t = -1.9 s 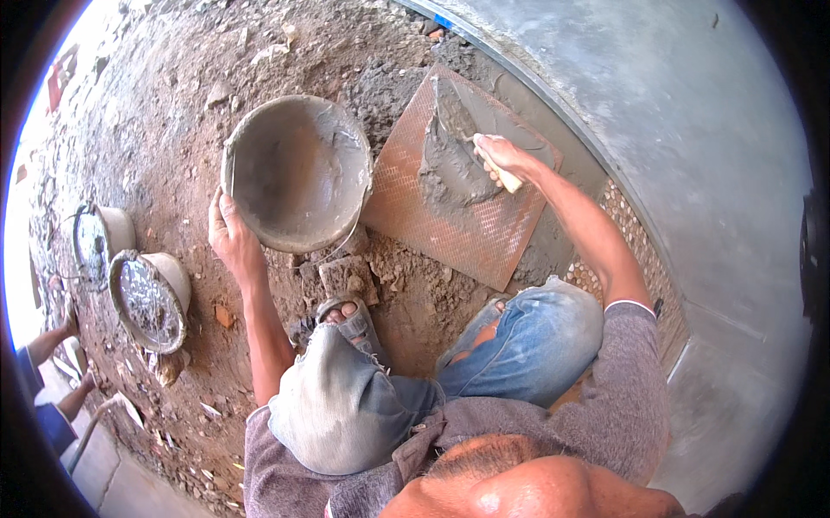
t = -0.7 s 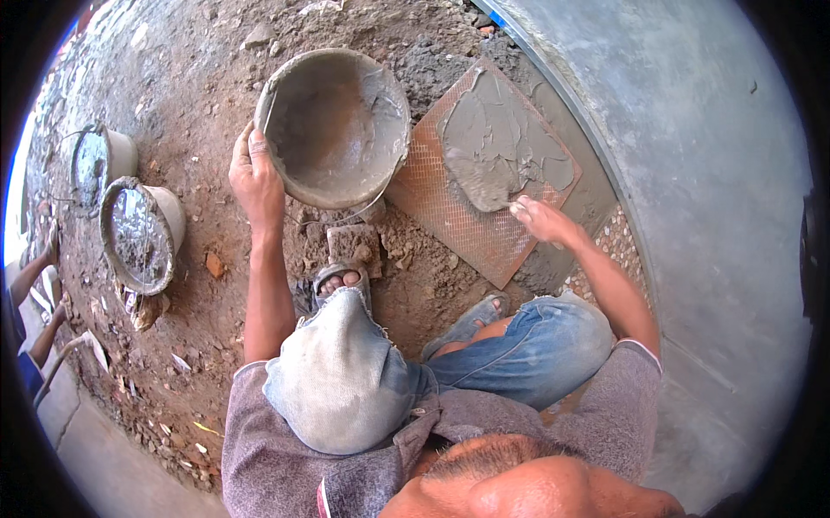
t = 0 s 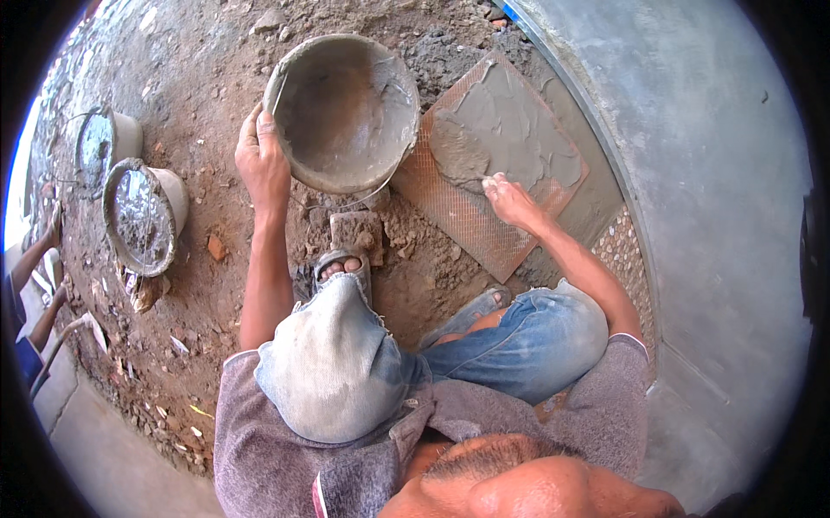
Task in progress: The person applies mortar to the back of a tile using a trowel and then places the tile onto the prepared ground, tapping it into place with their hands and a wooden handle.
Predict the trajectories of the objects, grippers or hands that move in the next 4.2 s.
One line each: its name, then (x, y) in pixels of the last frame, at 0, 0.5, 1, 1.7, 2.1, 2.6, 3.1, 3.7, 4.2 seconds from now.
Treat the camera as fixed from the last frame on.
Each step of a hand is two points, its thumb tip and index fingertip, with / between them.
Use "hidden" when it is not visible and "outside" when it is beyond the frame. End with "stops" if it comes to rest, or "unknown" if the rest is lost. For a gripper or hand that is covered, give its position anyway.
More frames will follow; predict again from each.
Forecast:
wooden-handled trowel: (480, 177) (510, 158) (500, 164) (488, 199) (497, 189) (532, 180) (547, 216) (391, 84) (391, 150)
left hand: (266, 114)/(267, 105) (262, 116)/(266, 108) (262, 116)/(266, 107) (262, 115)/(265, 105) (257, 116)/(260, 106) (256, 117)/(260, 110) (259, 119)/(267, 111) (287, 115)/(281, 102) (303, 115)/(297, 100)
right hand: (484, 180)/(490, 179) (521, 165)/(530, 166) (508, 165)/(507, 179) (499, 202)/(500, 208) (507, 196)/(512, 192) (539, 191)/(541, 185) (562, 234)/(569, 232) (422, 100)/(419, 90) (416, 161)/(426, 150)

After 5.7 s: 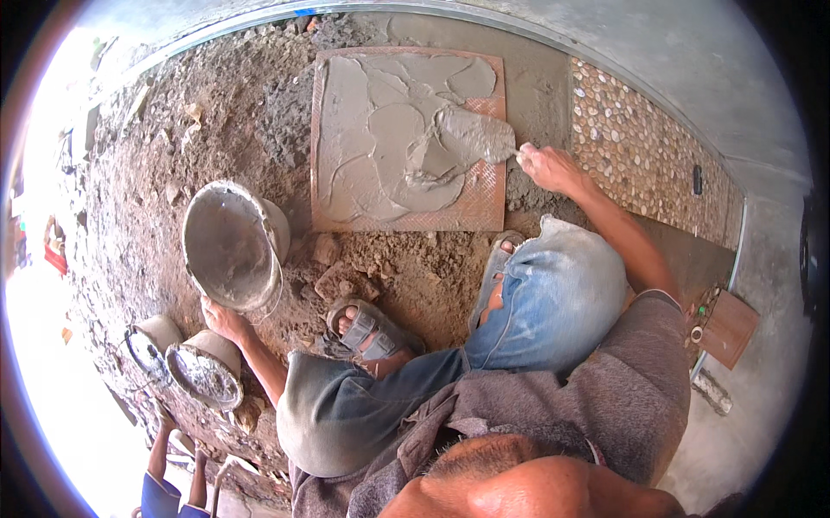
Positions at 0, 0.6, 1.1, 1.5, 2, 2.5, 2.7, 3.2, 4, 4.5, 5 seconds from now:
wooden-handled trowel: (499, 145) (487, 179) (496, 204) (460, 190) (492, 178) (495, 194) (494, 168) (494, 122) (459, 152) (495, 116) (494, 136)
right hand: (521, 158)/(526, 156) (504, 172)/(504, 182) (518, 202)/(522, 204) (481, 211)/(488, 205) (515, 188)/(517, 185) (515, 193)/(520, 190) (519, 177)/(521, 172) (511, 128)/(515, 124) (463, 149)/(465, 151) (500, 124)/(509, 129) (497, 129)/(497, 147)

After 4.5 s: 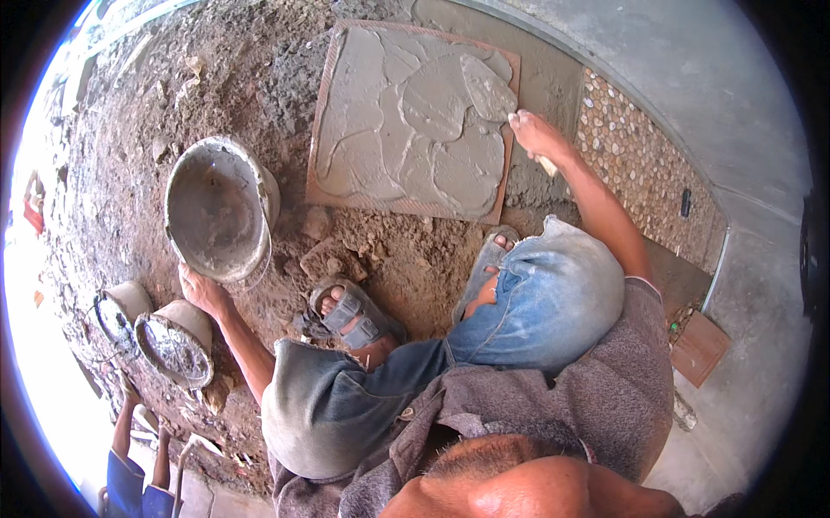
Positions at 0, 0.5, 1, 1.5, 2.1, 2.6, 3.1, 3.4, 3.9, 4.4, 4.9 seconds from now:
wooden-handled trowel: (506, 111) (503, 130) (499, 165) (451, 145) (451, 151) (450, 101) (445, 122) (461, 83) (452, 117) (408, 85) (427, 144)
right hand: (511, 119)/(517, 126) (507, 124)/(503, 141) (499, 175)/(498, 184) (461, 149)/(466, 148) (462, 150)/(466, 151) (460, 102)/(462, 99) (459, 123)/(462, 138) (463, 88)/(472, 90) (457, 116)/(451, 135) (405, 85)/(422, 104) (434, 138)/(432, 158)

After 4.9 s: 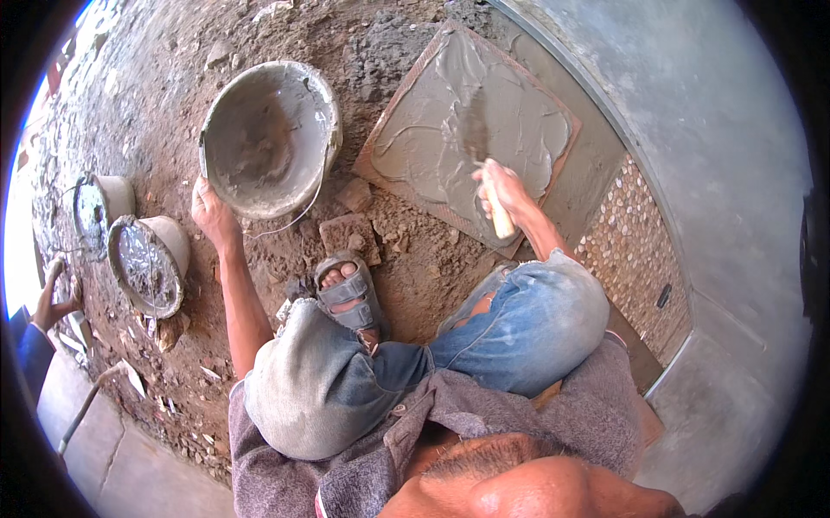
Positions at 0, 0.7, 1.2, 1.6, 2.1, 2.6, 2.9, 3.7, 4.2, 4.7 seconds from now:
wooden-handled trowel: (482, 164) (466, 179) (486, 152) (447, 190) (459, 187) (497, 201) (536, 184) (560, 170) (524, 154) (530, 149)
right hand: (492, 162)/(480, 179) (475, 181)/(471, 195) (484, 156)/(488, 160) (453, 188)/(462, 196) (473, 187)/(478, 189) (514, 201)/(518, 198) (552, 195)/(558, 193) (537, 181)/(551, 177) (527, 164)/(540, 161) (530, 175)/(542, 168)

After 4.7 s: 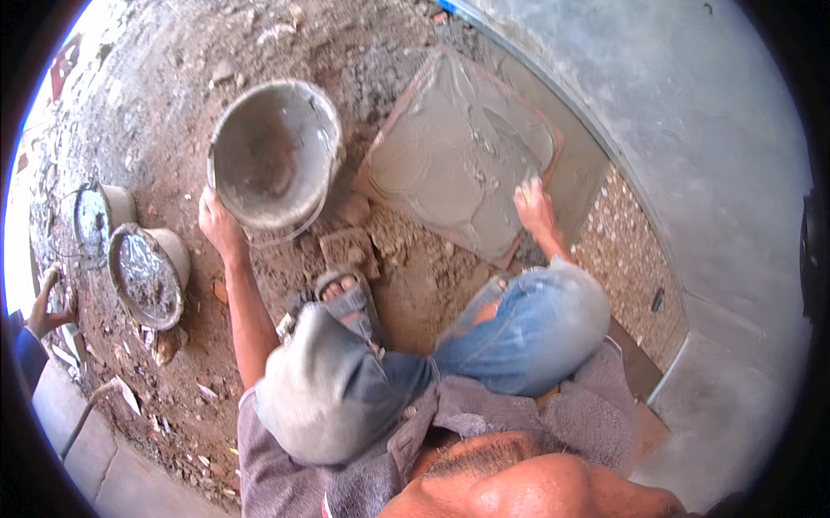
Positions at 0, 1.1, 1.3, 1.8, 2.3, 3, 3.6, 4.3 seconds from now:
mortar-stained grey bucket: (276, 155) (223, 163) (246, 150) stops
wooden-handled trowel: (517, 163) (238, 183) stops
square pebble-pattern tile with terracotta back: (460, 153) (460, 153) (460, 153) (458, 154) (454, 155) (504, 79) (497, 98) (509, 175)
left hand: (211, 191)/(221, 182) (162, 187)/(171, 185) (140, 178)/(136, 174) (365, 160)/(353, 156) (348, 152)/(339, 163) outside (410, 33)/(411, 26) (482, 102)/(473, 104)
right hand: (519, 188)/(530, 180) (546, 237)/(545, 232) (527, 251)/(524, 247) (509, 257)/(510, 252) (508, 252)/(509, 250) (598, 162)/(605, 157) (599, 162)/(608, 159) (591, 208)/(586, 211)

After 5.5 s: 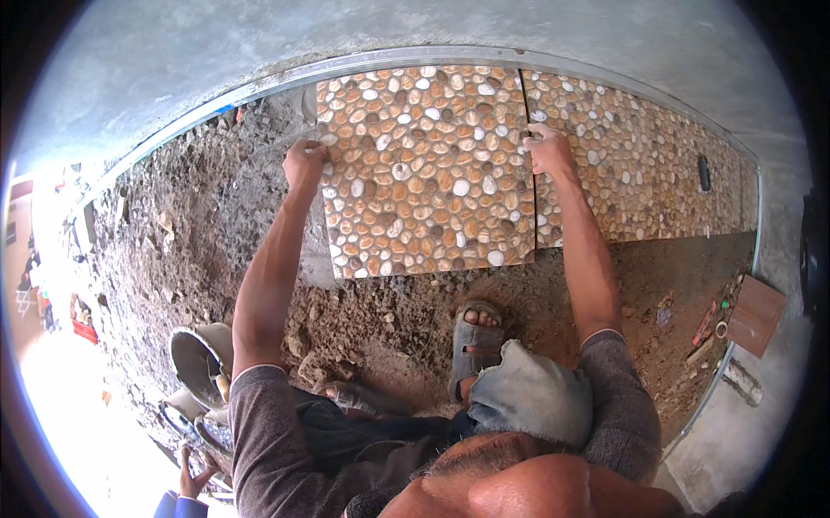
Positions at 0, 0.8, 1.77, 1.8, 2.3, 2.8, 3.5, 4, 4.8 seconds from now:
left hand: (321, 149)/(315, 147) (333, 165)/(327, 155) (376, 155)/(356, 123) (377, 155)/(356, 123) (381, 162)/(357, 124) (380, 174)/(360, 126) (382, 176)/(359, 128) (374, 178)/(358, 125) (371, 167)/(357, 125)
right hand: (526, 141)/(531, 130) (517, 270)/(531, 236) (521, 263)/(532, 230) (521, 264)/(532, 229) (523, 265)/(534, 230) (523, 271)/(536, 234) (519, 262)/(533, 230) (521, 266)/(531, 235) (559, 268)/(575, 250)

